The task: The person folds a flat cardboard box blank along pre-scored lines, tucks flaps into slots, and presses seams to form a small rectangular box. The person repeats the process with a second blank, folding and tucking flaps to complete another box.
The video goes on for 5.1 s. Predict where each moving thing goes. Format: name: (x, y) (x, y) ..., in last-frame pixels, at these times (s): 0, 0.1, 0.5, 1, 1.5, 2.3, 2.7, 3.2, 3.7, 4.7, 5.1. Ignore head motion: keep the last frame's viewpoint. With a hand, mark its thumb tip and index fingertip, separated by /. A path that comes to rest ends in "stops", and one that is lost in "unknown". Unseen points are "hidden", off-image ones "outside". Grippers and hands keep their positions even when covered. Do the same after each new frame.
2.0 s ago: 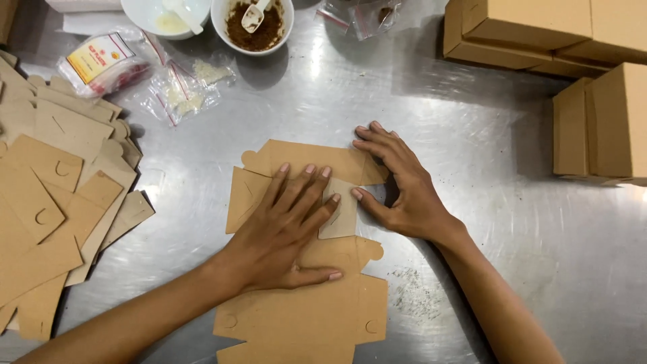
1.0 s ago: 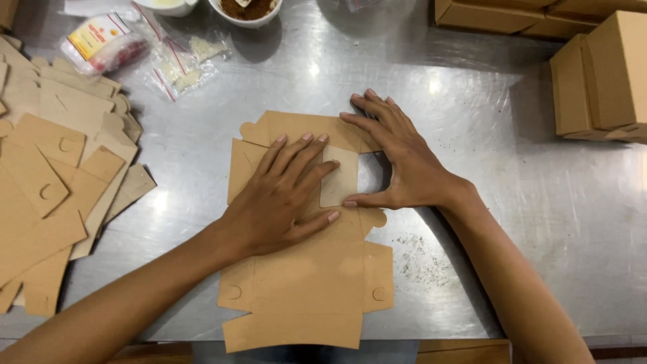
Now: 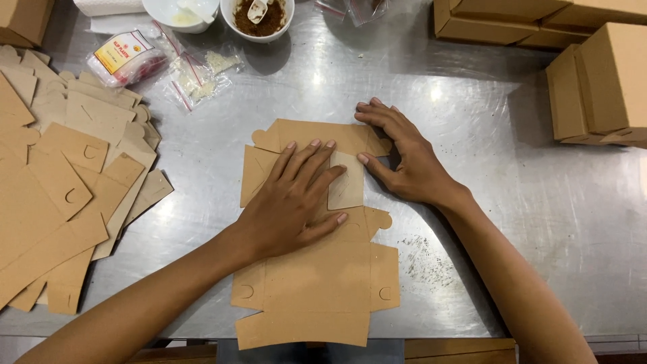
left hand: (347, 216)/(343, 169) (347, 215)/(343, 169) (346, 214)/(343, 169) (269, 134)/(255, 123) (247, 193)/(238, 152) (242, 164)/(252, 143) (274, 169)/(293, 147) (278, 163)/(281, 123) (278, 195)/(283, 122) (277, 166)/(282, 122) (280, 201)/(286, 129)
right hand: (359, 157)/(356, 115) (359, 158)/(355, 117) (353, 193)/(348, 123) (353, 202)/(348, 125) (356, 170)/(343, 144) (314, 171)/(304, 166) (333, 143)/(317, 135) (312, 165)/(304, 151) (298, 178)/(294, 155) (293, 197)/(288, 157) (292, 198)/(289, 163)

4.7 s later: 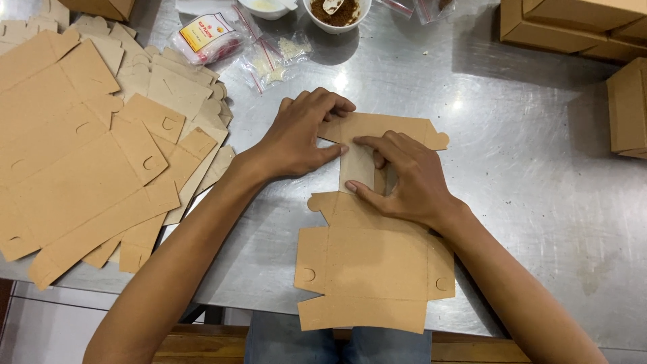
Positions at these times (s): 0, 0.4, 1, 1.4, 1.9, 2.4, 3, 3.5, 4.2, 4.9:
flat brown cardboard box blank: (377, 222) (377, 222) (377, 223) (376, 223) (377, 223) (377, 223) (376, 223) (377, 224) (379, 226) (381, 195)
left hand: (340, 153)/(350, 110) (342, 186)/(354, 117) (341, 174)/(355, 119) (342, 153)/(354, 119) (342, 169)/(356, 121) (342, 192)/(356, 119) (343, 154)/(356, 114) (344, 164)/(355, 117) (351, 206)/(362, 132) (375, 155)/(354, 97)
right hand: (356, 184)/(355, 144) (356, 185)/(357, 150) (356, 193)/(353, 153) (355, 193)/(353, 153) (355, 194)/(354, 154) (355, 193)/(355, 153) (354, 193)/(354, 153) (355, 194)/(354, 154) (364, 194)/(363, 152) (457, 136)/(452, 98)

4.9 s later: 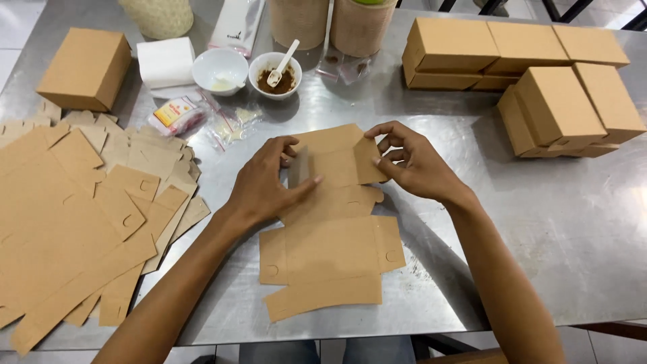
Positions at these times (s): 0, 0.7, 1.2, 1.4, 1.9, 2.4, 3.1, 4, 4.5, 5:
flat brown cardboard box blank: (330, 216) (326, 203) (302, 229) (301, 233) (294, 232) (283, 230) (285, 221) stops
left hand: (316, 183)/(295, 143) (273, 147)/(269, 116) (288, 167)/(292, 139) (310, 181)/(305, 153) (348, 234)/(329, 154) (347, 223)/(336, 184) (352, 245)/(333, 169) (351, 237)/(330, 197) stops
right hand: (378, 160)/(368, 133) (389, 157)/(377, 128) (386, 166)/(373, 154) (376, 186)/(367, 171) (368, 205)/(353, 183) (356, 202)/(347, 195) (366, 233)/(368, 210) (344, 177)/(360, 181) (347, 193)/(359, 184) (358, 215)/(357, 186)

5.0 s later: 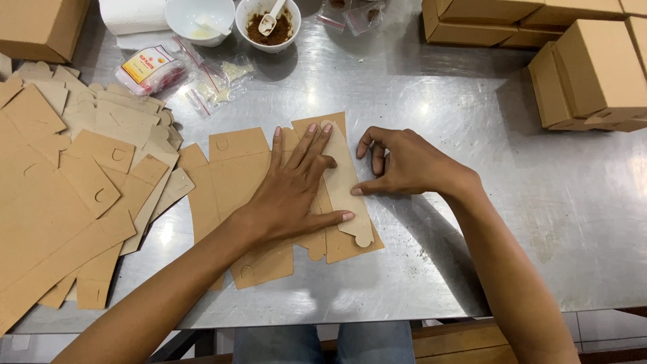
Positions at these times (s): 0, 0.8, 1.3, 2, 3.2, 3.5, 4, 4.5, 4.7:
right hand: (363, 193)/(363, 159) (359, 156)/(347, 142) (359, 173)/(350, 140) (373, 216)/(348, 141) (350, 139)/(361, 111) (352, 158)/(360, 110) (361, 195)/(349, 116) (366, 214)/(345, 126) (361, 205)/(346, 123)

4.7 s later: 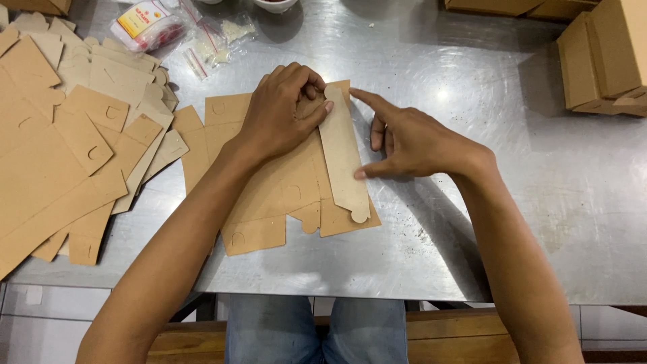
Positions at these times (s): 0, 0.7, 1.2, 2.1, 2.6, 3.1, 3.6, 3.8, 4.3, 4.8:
flat brown cardboard box blank: (277, 164) (277, 163) (278, 163) (292, 150) (369, 1) (322, 83) (324, 119) (331, 120) (313, 119) (307, 114)
left hand: (329, 104)/(320, 94) (325, 103)/(327, 91) (330, 95)/(332, 88) (347, 104)/(347, 85) (360, 147)/(372, 125) (270, 46)/(303, 49) (290, 46)/(295, 31) (360, 140)/(362, 94) (352, 172)/(351, 101) (373, 149)/(357, 90)
right hand: (360, 182)/(350, 94) (354, 121)/(365, 83) (367, 155)/(360, 87) (382, 110)/(374, 93) (463, 33)/(476, 29) (473, 75)/(464, 77) (438, 94)/(421, 111) (435, 96)/(420, 112) (397, 100)/(392, 123) (372, 119)/(358, 92)

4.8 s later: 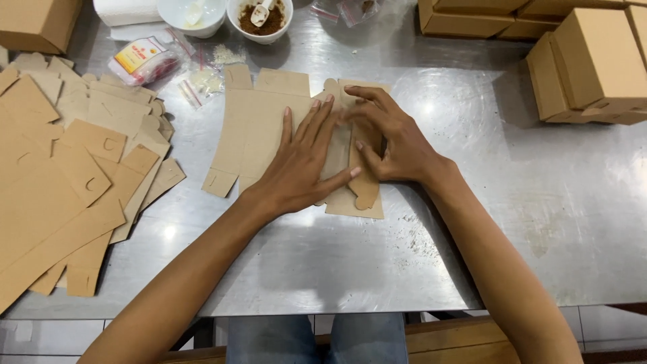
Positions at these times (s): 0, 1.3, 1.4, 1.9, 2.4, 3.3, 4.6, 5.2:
flat brown cardboard box blank: (298, 140) (299, 142) (300, 142) (298, 142) (271, 156) stops
left hand: (362, 169)/(344, 115) (357, 178)/(359, 130) (357, 178)/(359, 130) (357, 178)/(358, 131) (347, 175)/(351, 121) (346, 161)/(353, 125) stops
right hand: (360, 141)/(345, 117) (379, 164)/(379, 86) (378, 168)/(379, 89) (369, 199)/(372, 102) (337, 212)/(350, 114) (366, 137)/(361, 118) (357, 153)/(363, 104) (358, 143)/(366, 106)

